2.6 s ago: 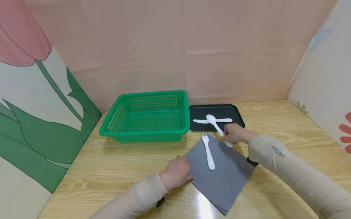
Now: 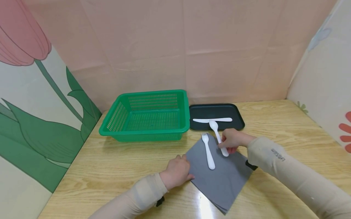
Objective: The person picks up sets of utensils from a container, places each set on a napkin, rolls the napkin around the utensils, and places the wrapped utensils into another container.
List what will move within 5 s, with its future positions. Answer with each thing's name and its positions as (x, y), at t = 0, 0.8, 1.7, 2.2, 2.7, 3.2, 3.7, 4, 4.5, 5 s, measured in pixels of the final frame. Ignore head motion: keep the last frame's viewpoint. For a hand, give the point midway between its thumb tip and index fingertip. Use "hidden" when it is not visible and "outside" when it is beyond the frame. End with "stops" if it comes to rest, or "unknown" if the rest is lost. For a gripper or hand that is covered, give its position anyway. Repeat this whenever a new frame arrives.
white plastic spoon: (218, 137) (218, 140) (217, 143) (217, 144) (217, 145) stops
right hand: (228, 147) (227, 149) (226, 151) (226, 153) (226, 154) (226, 155) stops

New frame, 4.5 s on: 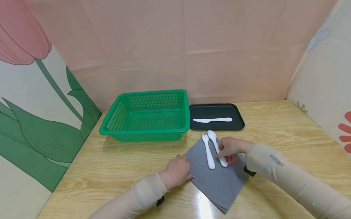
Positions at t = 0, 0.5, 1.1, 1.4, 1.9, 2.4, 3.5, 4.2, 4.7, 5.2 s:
right hand: (226, 156) (225, 157) (224, 157) (223, 157) (223, 156) (222, 154) (222, 154) (222, 154) (222, 153) (223, 149)

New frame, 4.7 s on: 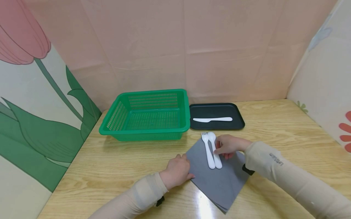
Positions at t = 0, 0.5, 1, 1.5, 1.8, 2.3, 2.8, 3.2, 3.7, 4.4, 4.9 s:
right hand: (223, 152) (223, 149) (224, 143) (226, 138) (226, 136) (229, 129) (231, 123) (231, 120) stops

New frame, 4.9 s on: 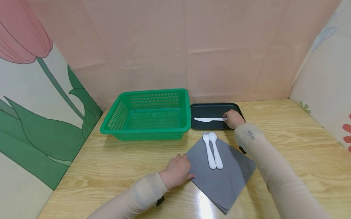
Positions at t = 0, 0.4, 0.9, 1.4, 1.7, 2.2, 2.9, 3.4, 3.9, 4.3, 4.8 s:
white plastic knife: (214, 119) (213, 119) (214, 119) (215, 118) (215, 117) (215, 116) (216, 114) stops

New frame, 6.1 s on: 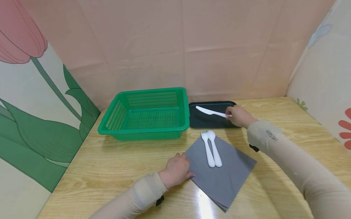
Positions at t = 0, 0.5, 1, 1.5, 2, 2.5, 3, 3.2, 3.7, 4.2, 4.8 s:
white plastic knife: (216, 113) (217, 113) (217, 114) (216, 115) (217, 116) (217, 117) (217, 119) (218, 119) (219, 120) (220, 122) (222, 123)
right hand: (234, 117) (234, 118) (233, 118) (232, 120) (233, 121) (233, 123) (234, 125) (234, 126) (235, 127) (235, 129) (236, 132)

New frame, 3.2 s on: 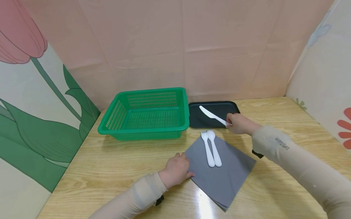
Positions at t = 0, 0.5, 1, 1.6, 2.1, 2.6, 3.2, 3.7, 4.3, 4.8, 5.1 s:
white plastic knife: (218, 119) (219, 120) (219, 122) (222, 123) (224, 125) (224, 126) (224, 129) (225, 133) (225, 137) (225, 141) (225, 145)
right hand: (234, 125) (234, 126) (235, 129) (236, 132) (237, 134) (237, 137) (235, 140) (234, 144) (233, 147) (233, 150) (233, 152)

